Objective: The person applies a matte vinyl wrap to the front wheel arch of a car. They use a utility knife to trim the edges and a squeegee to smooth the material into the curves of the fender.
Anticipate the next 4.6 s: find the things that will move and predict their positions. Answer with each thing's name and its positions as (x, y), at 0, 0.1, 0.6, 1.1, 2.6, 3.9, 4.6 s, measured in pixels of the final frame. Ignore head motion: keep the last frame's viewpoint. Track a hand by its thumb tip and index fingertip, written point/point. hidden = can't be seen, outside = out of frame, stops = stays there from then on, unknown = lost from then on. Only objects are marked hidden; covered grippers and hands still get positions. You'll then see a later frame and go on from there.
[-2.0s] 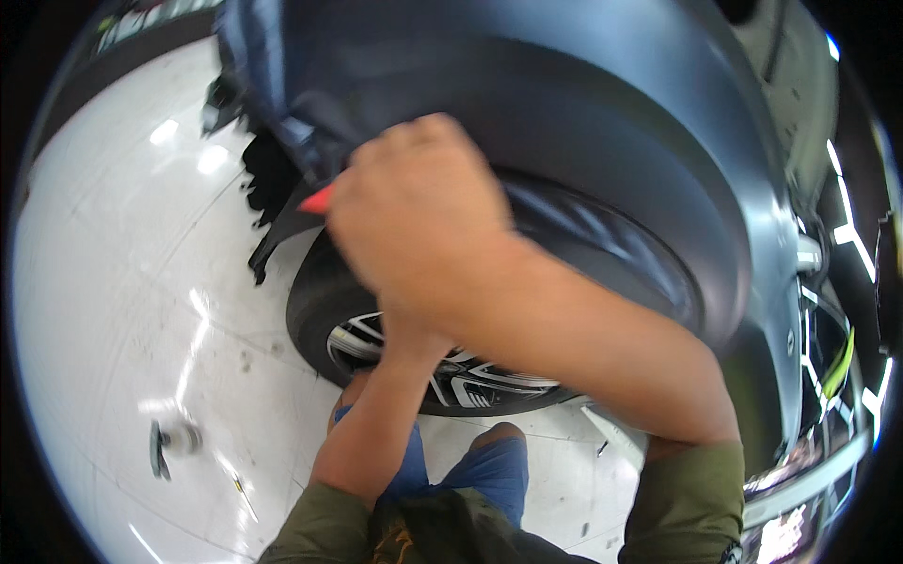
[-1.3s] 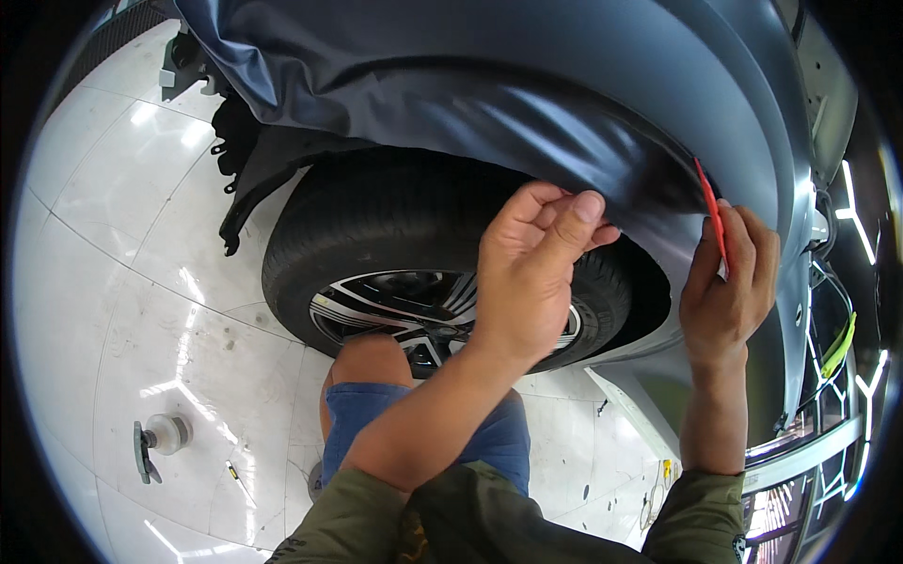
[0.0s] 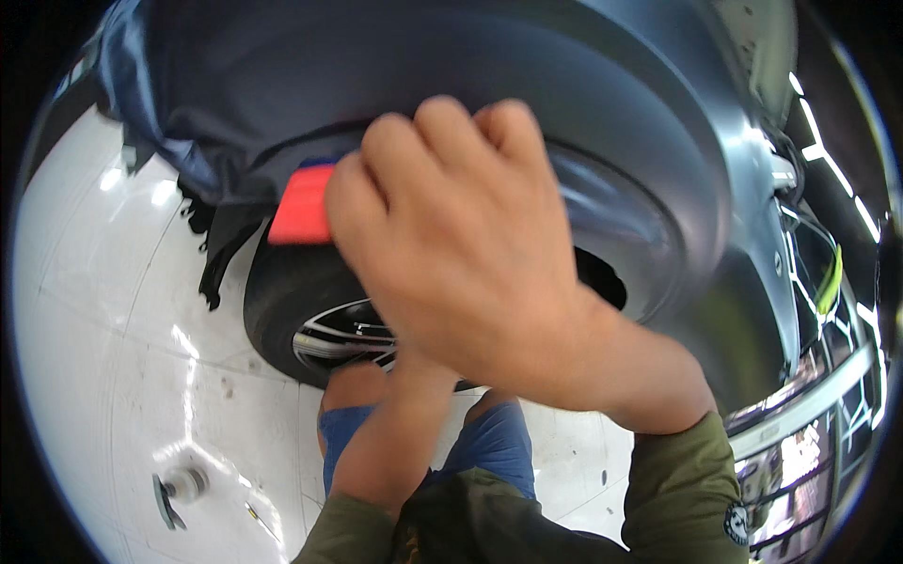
red squeegee with blue felt edge: (308, 204) (427, 227) (678, 267) (645, 213) (707, 273) (568, 369) (580, 374)
matte grey vinyl wrap sheet: (578, 169) (504, 139) (599, 205) (529, 184) (608, 234) (568, 313) (580, 343)
left hand: (454, 213)/(471, 209) (453, 218)/(468, 211) (564, 246)/(573, 245) (579, 249)/(589, 243) (587, 301)/(590, 278) (556, 361)/(552, 349) (577, 371)/(570, 363)
right hand: (405, 240)/(404, 201) (493, 264)/(483, 213) (676, 278)/(687, 260) (640, 226)/(651, 197) (685, 279)/(693, 264) (565, 367)/(566, 366) (577, 372)/(579, 370)

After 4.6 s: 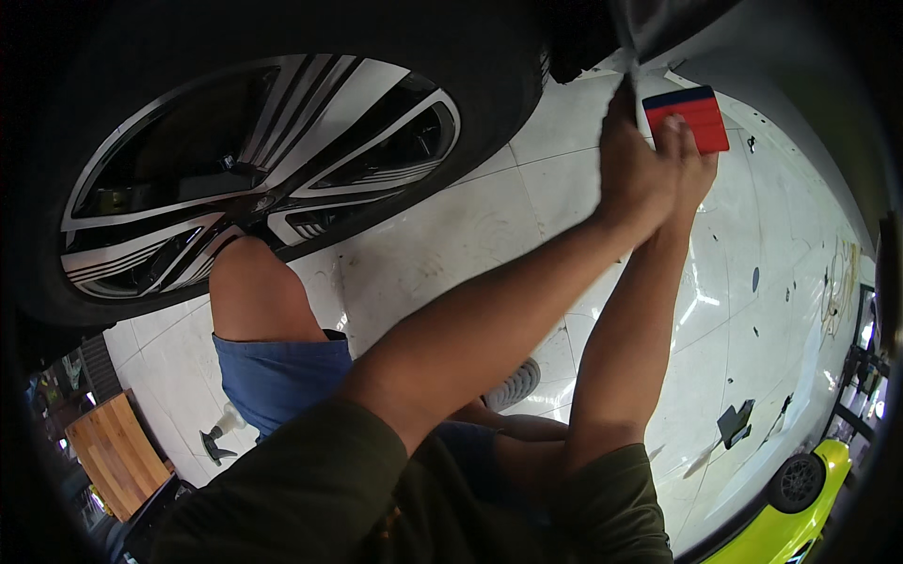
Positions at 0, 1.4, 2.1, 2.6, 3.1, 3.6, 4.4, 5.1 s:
red squeegee with blue felt edge: (687, 120) (679, 81) (650, 100) (691, 80) (718, 70) (759, 113) (728, 74) (730, 52)
matte grey vinyl wrap sheet: (632, 35) outside outside outside outside outside outside outside
left hand: (667, 116)/(647, 95) (595, 83)/(590, 88) (569, 107)/(558, 126) (610, 56)/(589, 22) (637, 41)/(628, 38) (594, 53)/(598, 62) (627, 44)/(611, 74) (617, 38)/(602, 70)
right hand: (678, 117)/(684, 109) (663, 81)/(672, 72) (634, 88)/(637, 84) (672, 75)/(687, 69) (707, 64)/(721, 45) (747, 100)/(746, 99) (707, 65)/(718, 57) (711, 40)/(724, 36)

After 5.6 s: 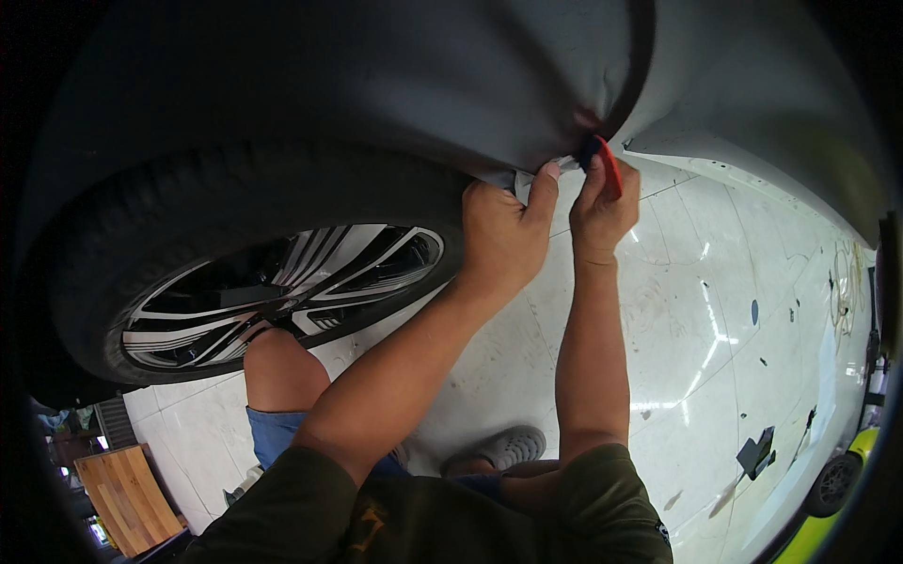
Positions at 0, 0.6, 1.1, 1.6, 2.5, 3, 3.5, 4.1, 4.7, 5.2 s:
red squeegee with blue felt edge: (608, 166) (607, 160) (614, 169) (639, 125) (546, 75) (671, 47) (319, 505) (304, 468) (303, 484) (303, 484)
slim silver utility knife: hidden hidden hidden hidden hidden hidden (251, 531) (337, 466) (199, 495) hidden
matte grey vinyl wrap sheet: (473, 85) (463, 87) (429, 70) (416, 65) (324, 32) (190, 51) (61, 139) stops
left hand: (551, 168)/(546, 177) (533, 171)/(523, 213) (517, 154)/(523, 164) (512, 168)/(515, 185) (498, 143)/(496, 196) (455, 80)/(453, 167) (362, 404)/(376, 384) (356, 464)/(353, 460) (268, 444)/(262, 435) (185, 415)/(169, 401)
right hand: (594, 158)/(600, 156) (594, 157)/(601, 151) (594, 162)/(599, 159) (606, 120)/(614, 117) (541, 102)/(554, 70) (619, 29)/(631, 25) (314, 498)/(312, 461) (324, 466)/(296, 444) (243, 458)/(220, 444) (128, 430)/(115, 415)

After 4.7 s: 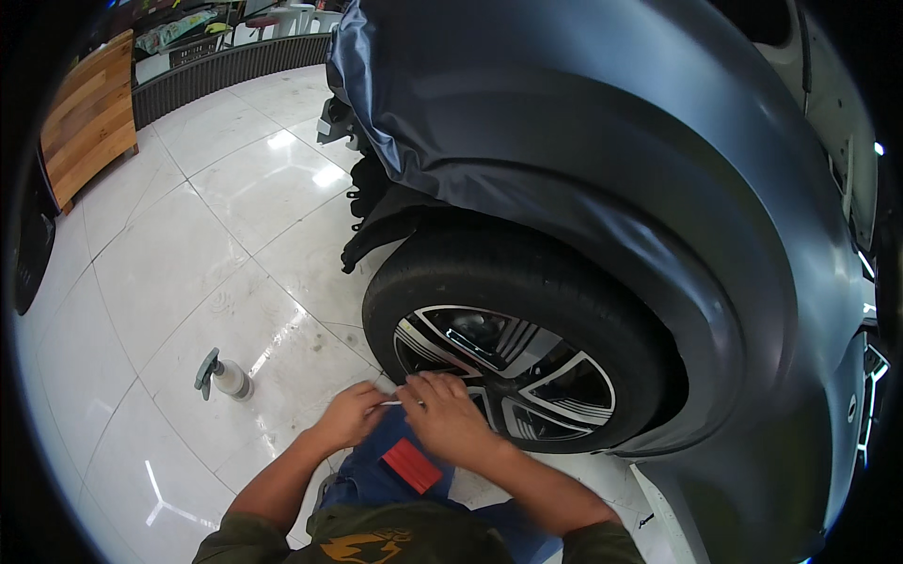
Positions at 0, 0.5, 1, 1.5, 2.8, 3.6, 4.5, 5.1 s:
slim silver utility knife: (394, 403) (575, 364) (488, 222) (459, 186) (473, 187) (566, 198) (658, 243) (704, 279)
left hand: (376, 411)/(381, 402) (473, 367)/(464, 342) (491, 464)/(493, 454) (492, 462)/(494, 453) (492, 464)/(495, 453) (490, 465)/(493, 455) (489, 467)/(489, 457) (486, 468)/(486, 458)
right hand: (417, 416)/(410, 387) (567, 374)/(566, 356) (575, 215)/(600, 218) (575, 196)/(544, 164) (580, 179)/(539, 157) (659, 215)/(624, 187) (717, 280)/(698, 253) (740, 315)/(729, 291)

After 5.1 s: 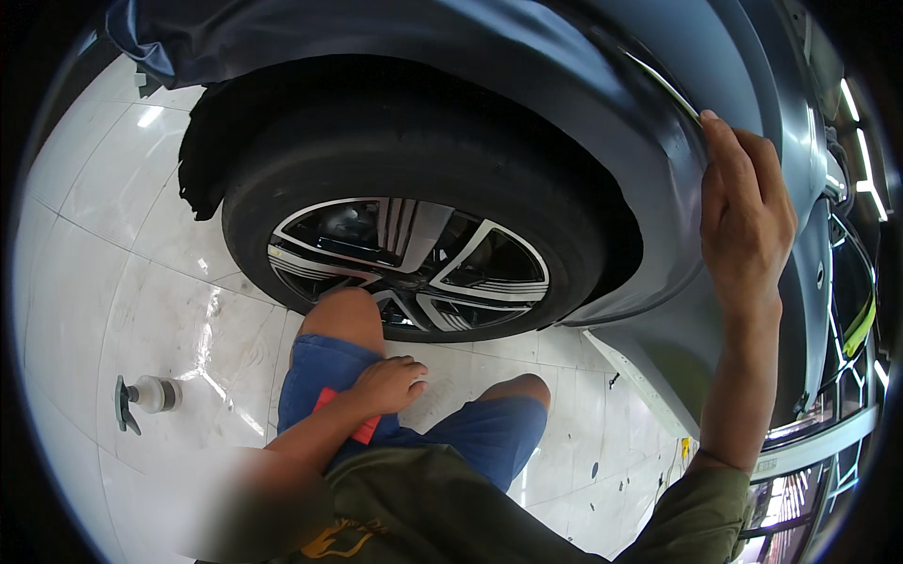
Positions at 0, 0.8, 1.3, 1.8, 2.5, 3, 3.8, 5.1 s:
slim silver utility knife: (669, 89) (707, 178) (706, 217) (704, 246) (685, 278) (669, 290) (637, 304) (590, 317)
matte grey vinyl wrap sheet: (578, 78) (578, 78) (578, 78) (578, 78) (578, 78) (578, 78) (598, 259) (557, 258)
left hand: (425, 386)/(422, 373) (420, 391)/(417, 378) (416, 383)/(418, 372) (456, 360)/(458, 350) (543, 332)/(551, 316) (592, 323)/(600, 282) (570, 341)/(570, 304) (525, 338)/(517, 327)
right hand: (717, 156)/(702, 117) (722, 228)/(722, 201) unknown

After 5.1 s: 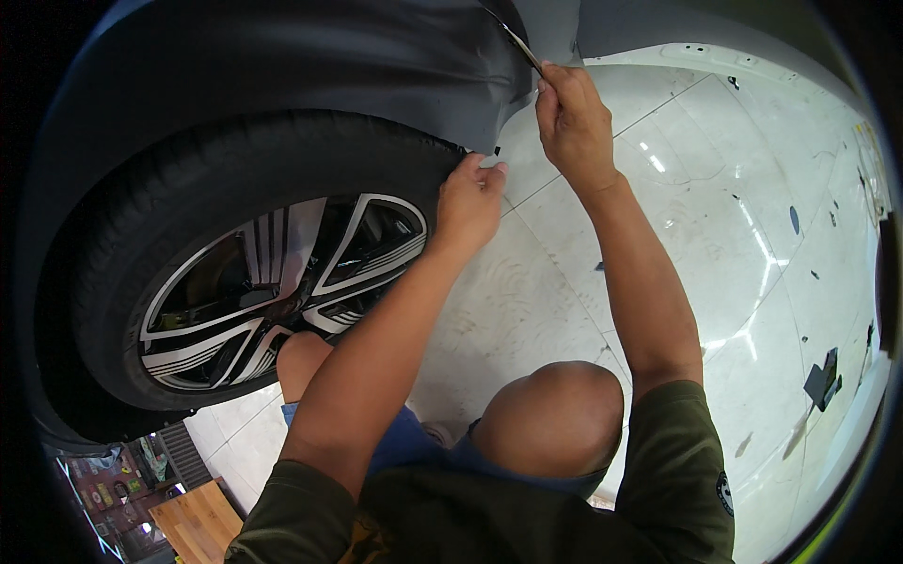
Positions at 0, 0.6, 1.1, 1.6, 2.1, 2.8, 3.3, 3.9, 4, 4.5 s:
slim silver utility knife: (523, 49) (531, 81) (526, 106) (528, 101) (520, 96) (528, 97) (511, 94) (509, 113) (510, 118) (588, 198)
matte grey vinyl wrap sheet: (367, 63) (375, 72) (379, 77) (351, 17) (339, 36) outside (296, 18) (284, 30) (285, 29) (271, 42)
left hand: (501, 167)/(488, 158) (507, 172)/(491, 159) (505, 152)/(503, 167) (487, 74)/(498, 88) (486, 124)/(484, 131) (462, 58)/(499, 59) (473, 131)/(487, 145) (479, 143)/(484, 154) (482, 143)/(487, 155) (490, 134)/(488, 149)
right hand: (542, 87)/(540, 65) (544, 110)/(543, 93) (532, 132)/(534, 116) (545, 132)/(542, 111) (537, 135)/(536, 115) (544, 137)/(540, 117) (522, 141)/(521, 117) (520, 156)/(524, 140) (522, 162)/(525, 146) (598, 236)/(598, 221)

